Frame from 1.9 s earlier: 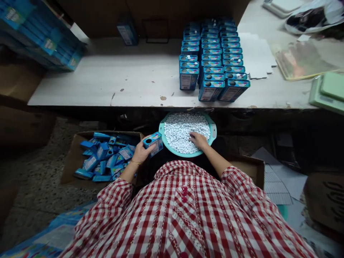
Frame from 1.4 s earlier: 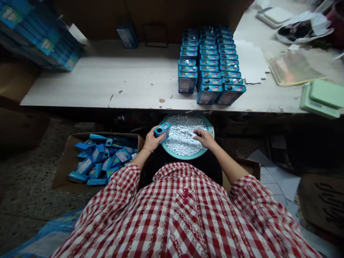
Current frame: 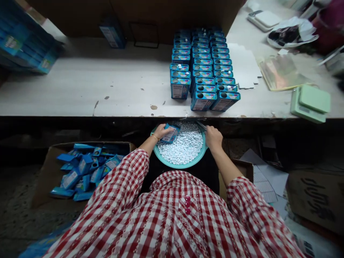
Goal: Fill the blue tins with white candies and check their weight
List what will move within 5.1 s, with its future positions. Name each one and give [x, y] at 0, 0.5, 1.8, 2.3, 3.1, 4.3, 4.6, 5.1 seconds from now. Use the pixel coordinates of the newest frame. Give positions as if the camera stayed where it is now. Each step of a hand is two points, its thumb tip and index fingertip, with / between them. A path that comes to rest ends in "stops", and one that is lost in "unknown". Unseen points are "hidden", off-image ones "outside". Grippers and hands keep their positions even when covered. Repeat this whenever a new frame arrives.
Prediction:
blue candy tin: [170, 133] [177, 143] [172, 137] [169, 138] [162, 139] [166, 140] [166, 139] [169, 139]
narrow metal scoop: [202, 125] [190, 137] [183, 139] [183, 137] [186, 143] [189, 145] [186, 143] [183, 139]
left hand: [174, 129]/[172, 131] [178, 145]/[177, 138] [173, 144]/[172, 135] [172, 143]/[170, 134] [161, 140]/[159, 134] [165, 139]/[164, 135] [164, 139]/[163, 133] [170, 145]/[168, 135]
right hand: [206, 132]/[206, 128] [197, 143]/[192, 136] [192, 145]/[188, 138] [195, 140]/[194, 140] [189, 147]/[187, 141] [193, 149]/[191, 146] [185, 145]/[184, 140] [192, 145]/[188, 139]

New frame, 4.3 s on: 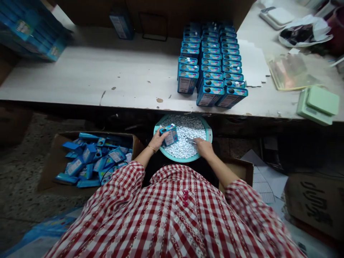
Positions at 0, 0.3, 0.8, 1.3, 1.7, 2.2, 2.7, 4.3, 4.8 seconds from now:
blue candy tin: [169, 135] [170, 134] [172, 133] [171, 134] [171, 134] [169, 132] [179, 106] [188, 88] [188, 88]
narrow metal scoop: [191, 140] [189, 138] [187, 133] [187, 129] [183, 132] [182, 128] [207, 112] [191, 138] [194, 143]
left hand: [169, 132]/[167, 129] [168, 132]/[167, 127] [174, 138]/[172, 129] [173, 138]/[172, 129] [173, 139]/[170, 129] [173, 136]/[170, 126] [180, 111]/[177, 100] unknown
right hand: [195, 145]/[194, 142] [188, 140]/[187, 135] [196, 139]/[192, 133] [200, 134]/[198, 133] [197, 137]/[193, 132] [197, 134]/[191, 128] [215, 127]/[214, 115] [195, 144]/[198, 141] [198, 147]/[197, 143]

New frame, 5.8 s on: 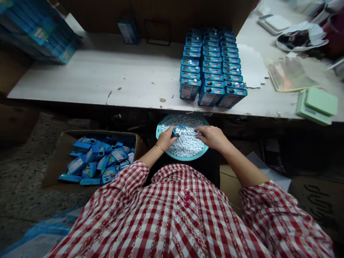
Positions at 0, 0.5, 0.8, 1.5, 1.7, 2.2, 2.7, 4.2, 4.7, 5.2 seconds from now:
blue candy tin: [178, 131] [173, 130] [172, 133] [169, 129] [175, 131] [173, 129] [174, 133] [175, 132] [165, 129] [175, 132]
narrow metal scoop: [191, 132] [192, 129] [195, 140] [195, 132] [191, 131] [194, 131] [191, 139] [188, 138] [192, 135] [184, 130]
left hand: [178, 136]/[177, 128] [175, 134]/[173, 127] [173, 134]/[170, 128] [170, 134]/[167, 126] [177, 136]/[175, 127] [173, 134]/[171, 127] [171, 132]/[169, 126] [173, 132]/[171, 127] [166, 133]/[162, 126] [175, 137]/[175, 128]
right hand: [198, 136]/[195, 131] [202, 133]/[201, 131] [200, 143]/[198, 141] [200, 138]/[198, 133] [199, 136]/[196, 131] [204, 136]/[202, 134] [190, 141]/[189, 137] [189, 141]/[187, 137] [197, 140]/[195, 135] [190, 134]/[191, 135]

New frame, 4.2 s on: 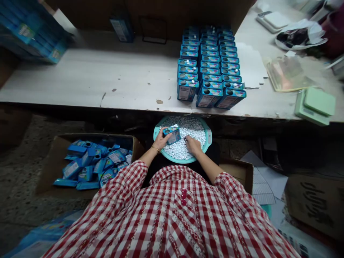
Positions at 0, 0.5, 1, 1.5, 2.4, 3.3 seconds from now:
blue candy tin: [173, 135] [162, 132] [173, 135] [171, 135] [174, 114] [189, 88]
narrow metal scoop: [186, 140] [190, 137] [181, 134] [188, 129] [201, 120] [199, 131]
left hand: [171, 134]/[168, 129] [163, 136]/[159, 129] [173, 140]/[172, 131] [172, 140]/[169, 131] [173, 119]/[171, 110] [186, 94]/[183, 73]
right hand: [187, 143]/[185, 139] [195, 143]/[192, 137] [187, 138]/[189, 139] [198, 134]/[198, 131] [213, 131]/[211, 121] [209, 139]/[206, 133]

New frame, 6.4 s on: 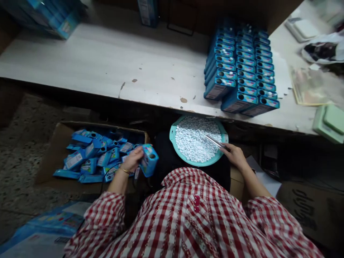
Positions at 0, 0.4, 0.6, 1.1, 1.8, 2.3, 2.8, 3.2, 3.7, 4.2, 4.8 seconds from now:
blue candy tin: [148, 160] [178, 167] [169, 159] [188, 136] [194, 137] [194, 134] [192, 137] [193, 138] [197, 136] [196, 136] [190, 136]
narrow metal scoop: [216, 143] [211, 145] [199, 140] [211, 137] [213, 139] [218, 138] [203, 142] [208, 140] [213, 138] [218, 139] [207, 145]
left hand: [147, 150]/[152, 147] [181, 179]/[179, 159] [173, 158]/[171, 152] [189, 142]/[186, 132] [194, 141]/[197, 132] [192, 140]/[191, 130] [193, 136]/[189, 130] [192, 140]/[190, 132] [197, 141]/[198, 132] [195, 141]/[196, 132] [189, 134]/[186, 130]
right hand: [221, 149]/[219, 144] [218, 150]/[215, 146] [199, 144]/[198, 139] [218, 143]/[215, 137] [224, 140]/[221, 140] [231, 145]/[227, 141] [205, 144]/[202, 139] [212, 145]/[210, 139] [223, 145]/[219, 137] [228, 144]/[224, 141] [211, 148]/[208, 144]

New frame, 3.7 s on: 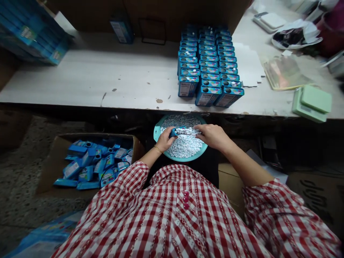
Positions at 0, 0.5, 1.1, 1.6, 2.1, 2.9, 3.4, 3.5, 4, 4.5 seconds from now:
blue candy tin: [176, 132] [175, 132] [173, 133] [166, 130] [175, 132] [175, 134] [166, 131] [170, 132] [177, 133] [171, 131]
narrow metal scoop: [188, 131] [190, 131] [192, 140] [190, 134] [188, 131] [188, 138] [190, 133] [187, 131] [183, 132] [198, 139]
left hand: [176, 136]/[176, 128] [175, 136]/[175, 129] [170, 131]/[169, 128] [163, 133]/[161, 126] [175, 136]/[176, 128] [172, 134]/[171, 130] [164, 136]/[162, 128] [169, 137]/[168, 129] [173, 139]/[174, 130] [168, 136]/[168, 127]
right hand: [197, 136]/[194, 130] [198, 134]/[196, 132] [195, 143]/[194, 140] [195, 140]/[194, 135] [195, 135]/[194, 132] [188, 141]/[187, 138] [196, 138]/[194, 133] [196, 137]/[193, 132] [192, 135]/[191, 135] [206, 143]/[203, 140]

